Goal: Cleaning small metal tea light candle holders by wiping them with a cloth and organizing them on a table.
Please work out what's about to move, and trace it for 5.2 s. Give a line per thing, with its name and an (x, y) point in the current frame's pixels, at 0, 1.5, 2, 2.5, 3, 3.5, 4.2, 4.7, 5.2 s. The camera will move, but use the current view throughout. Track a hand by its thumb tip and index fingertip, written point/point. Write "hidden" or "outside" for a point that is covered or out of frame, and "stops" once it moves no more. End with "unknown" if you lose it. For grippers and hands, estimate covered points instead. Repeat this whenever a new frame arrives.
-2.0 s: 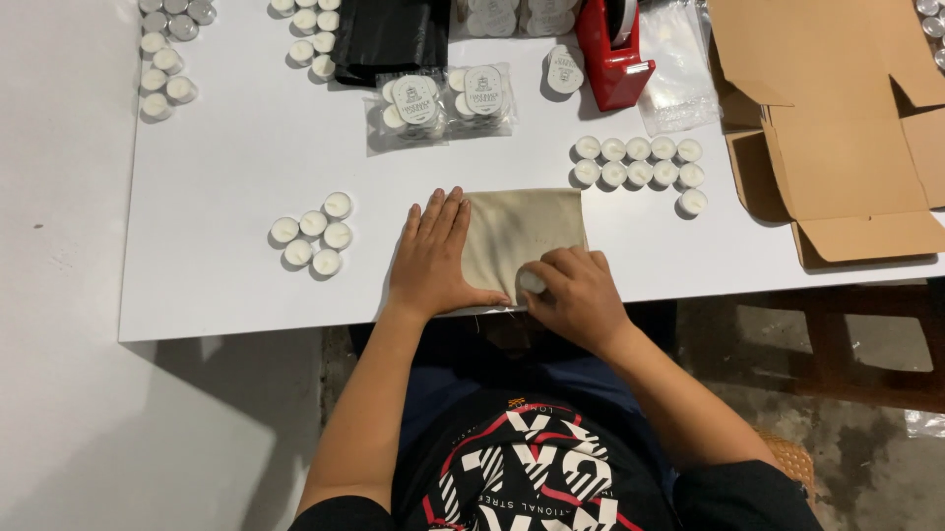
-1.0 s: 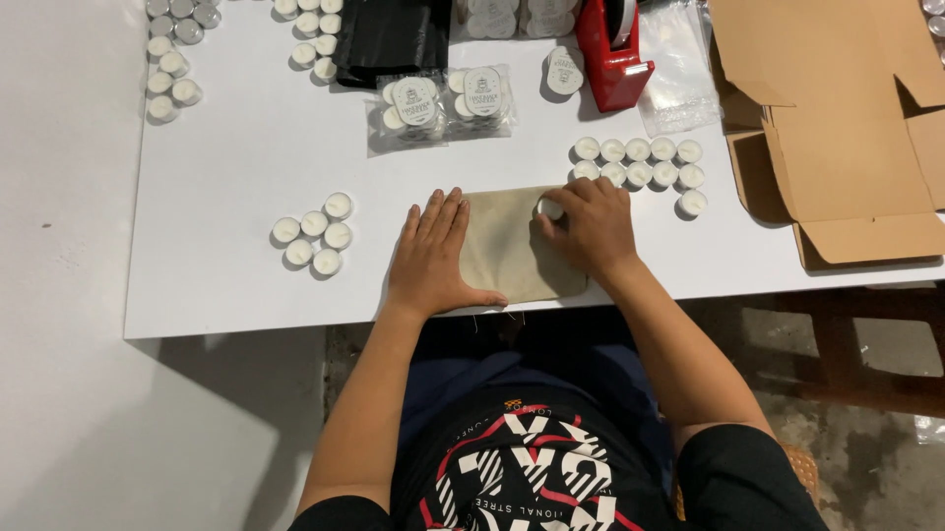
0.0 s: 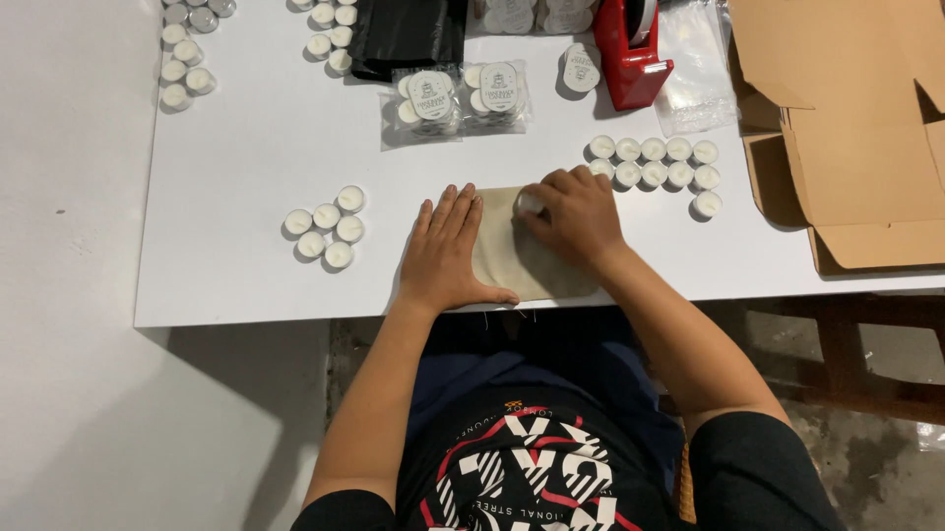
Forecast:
white tea light candle in metal cup: (530, 204) (526, 212) (508, 245) (515, 238) (521, 220) (521, 229) stops
right hand: (522, 227)/(523, 202) (521, 232)/(518, 204) (507, 257)/(509, 226) (510, 247)/(515, 227) (517, 229)/(517, 208) (516, 222)/(515, 212) (513, 235)/(514, 210) (512, 226)/(514, 207) (516, 224)/(514, 211)

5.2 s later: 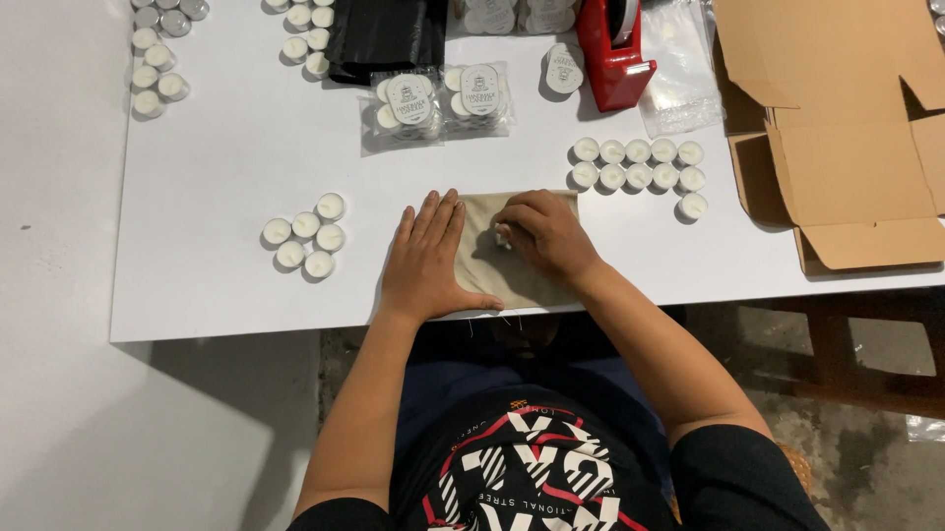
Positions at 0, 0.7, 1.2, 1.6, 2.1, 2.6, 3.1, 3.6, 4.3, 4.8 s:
white tea light candle in metal cup: (503, 235) (497, 234) (495, 234) (495, 235) (492, 244) (496, 257) (495, 249) (494, 236) (498, 248) (491, 257)
right hand: (499, 229)/(497, 215) (492, 245)/(495, 219) (493, 245)/(495, 218) (491, 244)/(492, 226) (488, 252)/(491, 225) (485, 265)/(496, 243) (488, 262)/(495, 235) (491, 249)/(492, 220) (491, 253)/(495, 239) (485, 270)/(483, 244)

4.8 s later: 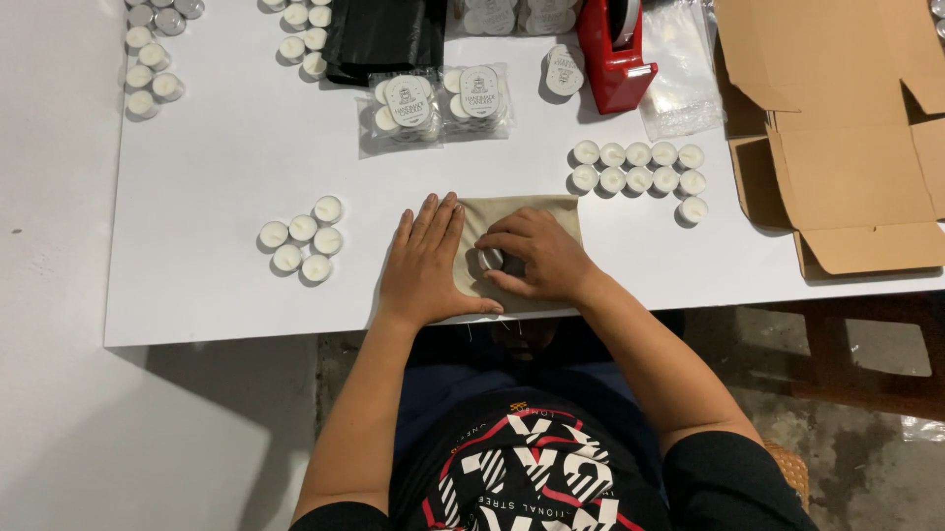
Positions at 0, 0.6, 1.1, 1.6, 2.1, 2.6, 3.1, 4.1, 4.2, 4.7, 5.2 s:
white tea light candle in metal cup: (490, 260) (496, 243) (557, 244) (669, 204) stops
white tea light candle in metal cup: (326, 209) (326, 209) (326, 209) (326, 209) (362, 208) (398, 207) (496, 242) (507, 237) (520, 212) (496, 262) (514, 226)
left hand: (504, 311)/(462, 209) (505, 311)/(461, 208) (503, 312)/(460, 210) (505, 315)/(461, 211) (360, 217)/(339, 187) (409, 224)/(409, 192) (502, 293)/(484, 206) (514, 305)/(481, 203) stops
right hand: (485, 273)/(482, 246) (489, 254)/(489, 229) (556, 260)/(551, 230) (665, 214)/(669, 211) (649, 218)/(653, 213) (647, 221)/(652, 214) (502, 255)/(497, 229) (509, 253)/(509, 223) (518, 234)/(519, 204) (498, 267)/(497, 239) (513, 246)/(515, 215)

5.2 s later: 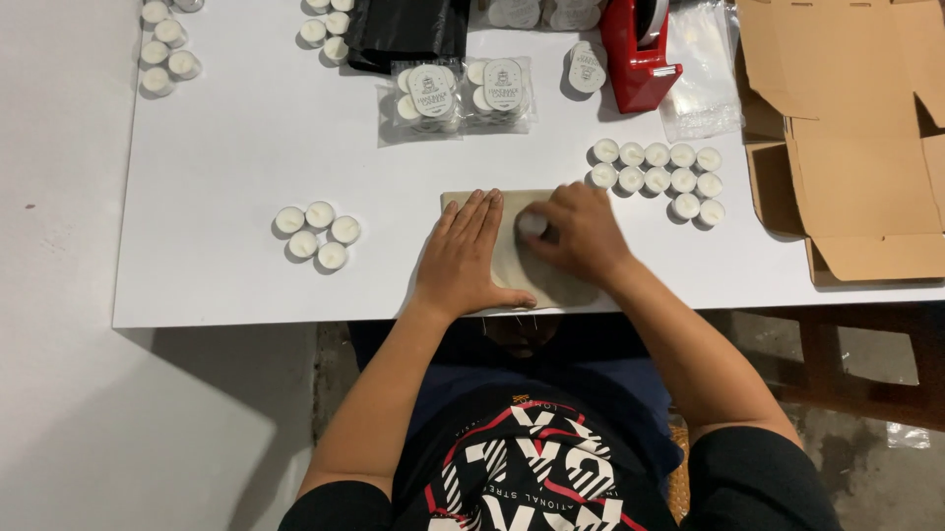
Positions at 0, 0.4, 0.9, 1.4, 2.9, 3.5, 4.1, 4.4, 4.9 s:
white tea light candle in metal cup: (532, 223) (541, 210) (546, 205) (511, 260) (512, 258) (524, 227) (524, 223) (512, 253) (516, 245)
right hand: (527, 243)/(531, 212) (531, 232)/(537, 203) (533, 229)/(537, 199) (508, 265)/(510, 237) (510, 265)/(511, 236) (524, 245)/(520, 216) (520, 235)/(517, 212) (508, 262)/(508, 235) (507, 254)/(510, 232)

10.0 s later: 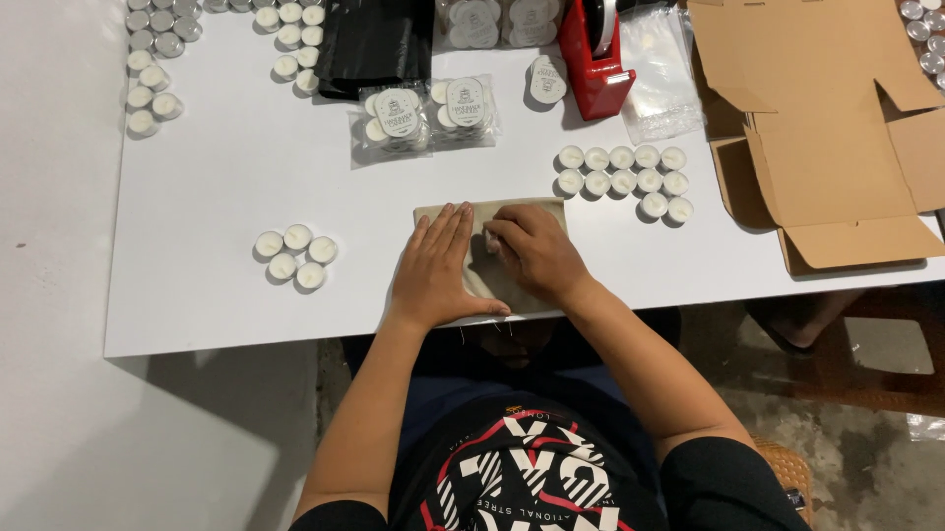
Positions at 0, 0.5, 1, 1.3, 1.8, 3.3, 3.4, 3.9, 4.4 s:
white tea light candle in metal cup: (492, 240) (495, 250) (492, 250) (487, 263) (485, 260) (488, 248) (490, 260) stops
right hand: (487, 246)/(489, 228) (489, 245)/(490, 232) (489, 250)/(487, 231) (481, 273)/(489, 248) (480, 270)/(486, 244) (480, 264)/(485, 238) (479, 270)/(487, 245) stops

